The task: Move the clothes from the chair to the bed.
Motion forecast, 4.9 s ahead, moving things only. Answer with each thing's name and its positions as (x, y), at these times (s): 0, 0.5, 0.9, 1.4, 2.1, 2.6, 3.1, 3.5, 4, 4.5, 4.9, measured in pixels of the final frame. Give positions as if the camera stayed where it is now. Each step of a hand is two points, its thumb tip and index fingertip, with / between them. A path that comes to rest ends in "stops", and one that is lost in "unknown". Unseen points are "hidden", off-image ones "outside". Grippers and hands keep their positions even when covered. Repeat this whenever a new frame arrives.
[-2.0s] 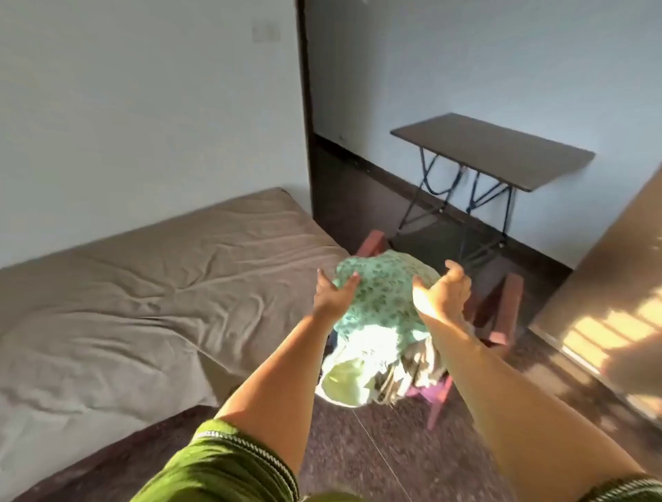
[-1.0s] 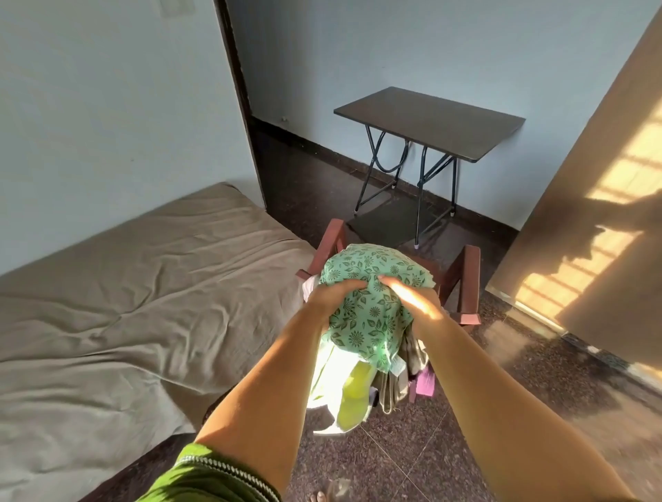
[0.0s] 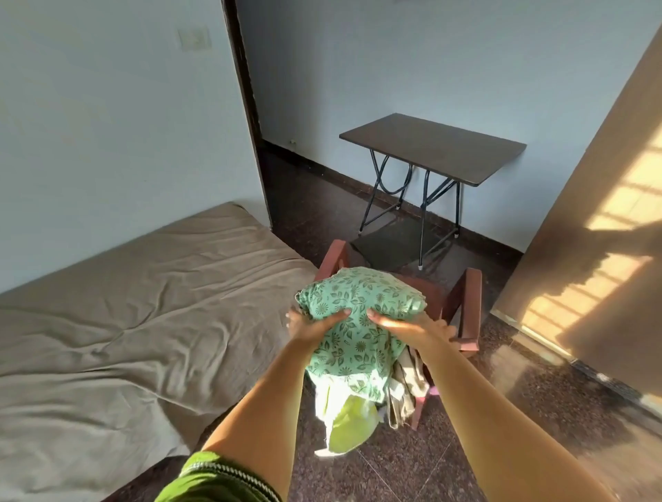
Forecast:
pile of clothes: (362, 354) (364, 359) (368, 351) (370, 333) (278, 268) (65, 234) (122, 248) (161, 196) (198, 248) (201, 261) (191, 265)
green floral top: (358, 323) (365, 324) (370, 317) (374, 290) (276, 182) (69, 155) (134, 213) (167, 177) (203, 239) (208, 265) (212, 269)
left hand: (355, 307)/(293, 306) (365, 303)/(354, 312) (367, 292)/(355, 297) (359, 283)/(363, 288) (236, 184)/(260, 195) outside/(32, 157) (81, 195)/(109, 211) (138, 160)/(154, 175) (192, 248)/(178, 254) (190, 276)/(187, 255) (181, 242)/(172, 234)
right hand: (369, 306)/(410, 317) (371, 288)/(386, 298) (388, 301)/(390, 312) (395, 271)/(388, 297) (316, 149)/(300, 164) (74, 115)/(77, 139) (136, 180)/(135, 191) (170, 156)/(173, 162) (202, 233)/(229, 225) (217, 267)/(221, 253) (209, 240)/(216, 233)

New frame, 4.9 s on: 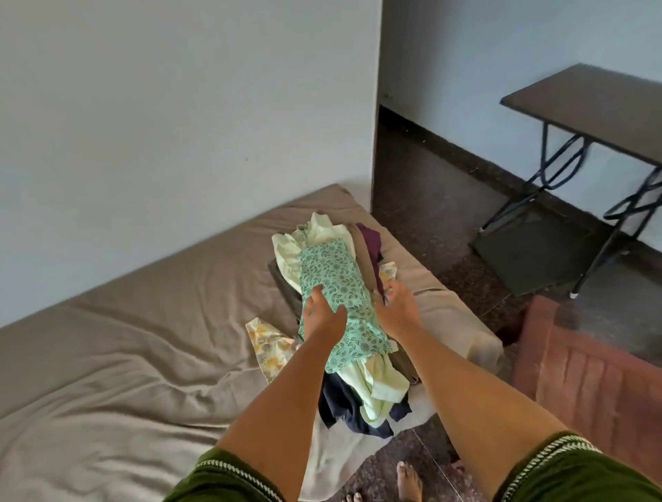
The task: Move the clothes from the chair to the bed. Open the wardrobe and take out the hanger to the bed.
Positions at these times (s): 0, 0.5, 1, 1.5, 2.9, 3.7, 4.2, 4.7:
left hand: (339, 306)/(321, 286) (545, 393)/(547, 365) unknown
right hand: (377, 302)/(384, 289) (614, 390)/(612, 398) unknown

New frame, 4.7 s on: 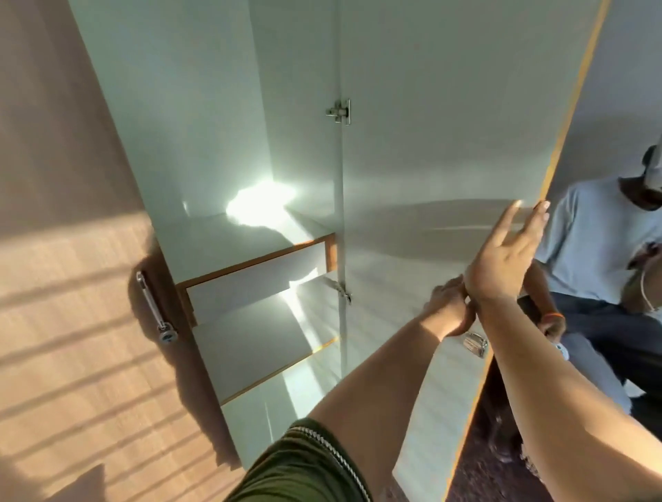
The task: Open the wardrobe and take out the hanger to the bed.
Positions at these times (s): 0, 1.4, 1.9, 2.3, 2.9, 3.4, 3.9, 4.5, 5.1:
wooden wardrobe door: (445, 217) (318, 270) (318, 270) (318, 270) hidden hidden hidden hidden hidden
wooden wardrobe door: (72, 279) (72, 279) outside outside outside outside outside outside outside
left hand: (469, 300)/(468, 283) (133, 282)/(116, 279) (136, 293)/(151, 298) (82, 359)/(109, 365) outside unknown
right hand: (504, 256)/(531, 205) (152, 263)/(170, 232) (138, 260)/(149, 262) (86, 330)/(120, 323) outside outside unknown

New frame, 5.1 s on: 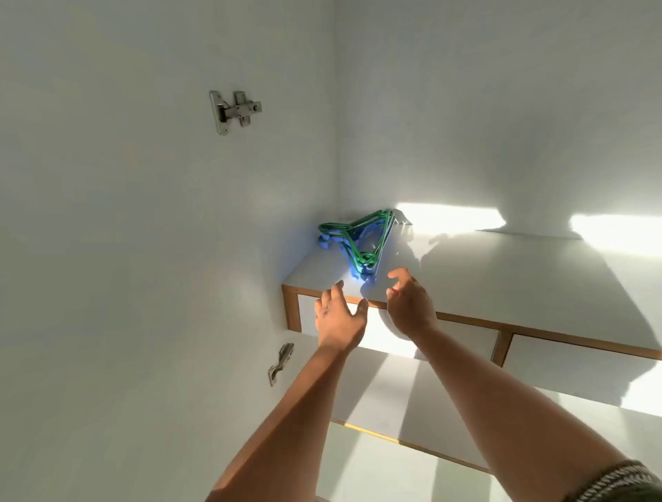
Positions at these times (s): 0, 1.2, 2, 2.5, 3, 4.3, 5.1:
bunch of green and blue hangers: (362, 241) (365, 241) (365, 241) (371, 238) (365, 248) (355, 261) (277, 399)
left hand: (363, 299)/(342, 283) (364, 261)/(363, 262) (369, 259)/(367, 263) (380, 241)/(370, 250) (372, 233)/(370, 245) (364, 264)/(353, 271) (250, 437)/(243, 458)
right hand: (395, 291)/(392, 278) (378, 239)/(380, 237) unknown

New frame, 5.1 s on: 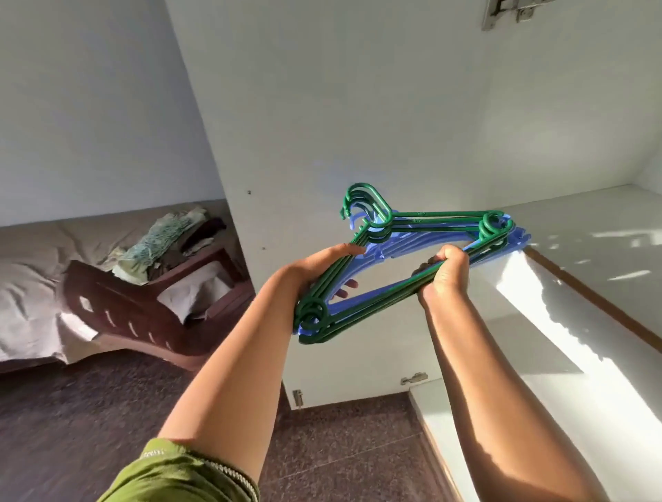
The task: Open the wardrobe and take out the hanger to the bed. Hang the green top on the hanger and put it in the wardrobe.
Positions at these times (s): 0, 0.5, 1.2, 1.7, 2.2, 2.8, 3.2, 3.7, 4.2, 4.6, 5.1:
bunch of green and blue hangers: (398, 259) (134, 280) outside outside outside (58, 200) (97, 193) (157, 196) (188, 212) (187, 209) (182, 207)
left hand: (364, 252)/(359, 268) outside/(2, 380) outside outside outside outside/(18, 210) (58, 196)/(63, 199) (124, 195)/(131, 202) (163, 211)/(164, 216) (162, 205)/(159, 215) (155, 216)/(148, 213)
right hand: (431, 260)/(443, 264) (178, 282)/(193, 281) outside outside outside (73, 204)/(89, 208) (110, 196)/(125, 202) (164, 199)/(179, 203) (192, 212)/(203, 219) (188, 200)/(206, 218) (169, 211)/(181, 204)

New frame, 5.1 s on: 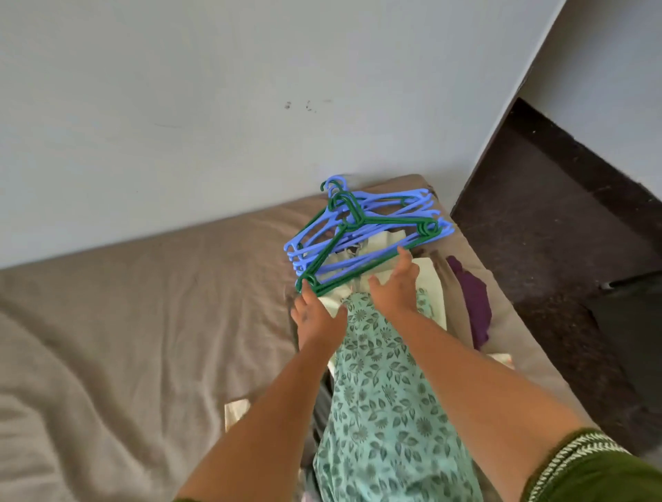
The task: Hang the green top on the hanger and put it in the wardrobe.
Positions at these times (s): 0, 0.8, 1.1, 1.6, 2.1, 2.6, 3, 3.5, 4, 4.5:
green floral top: (391, 409) (391, 409) (391, 409) (391, 409) (391, 409) (391, 409) (391, 409) (396, 426) (397, 420) (401, 452)
green plastic hanger: (362, 246) (362, 246) (362, 246) (364, 252) (360, 304) (209, 402) (266, 333) (272, 319) (278, 323) (265, 320)
left hand: (343, 304)/(304, 282) (321, 376)/(307, 351) (298, 314)/(289, 302) (293, 301)/(272, 290) (285, 308)/(276, 327) outside (215, 414)/(231, 412) (228, 400)/(242, 396) (236, 403)/(250, 399) (230, 419)/(244, 413)
right hand: (373, 275)/(399, 247) (345, 388)/(356, 357) (333, 304)/(331, 290) (343, 287)/(336, 282) (356, 418)/(337, 403) (378, 467)/(341, 421) (378, 321)/(365, 281) (382, 327)/(371, 285) (378, 338)/(383, 278) (387, 359)/(397, 314)

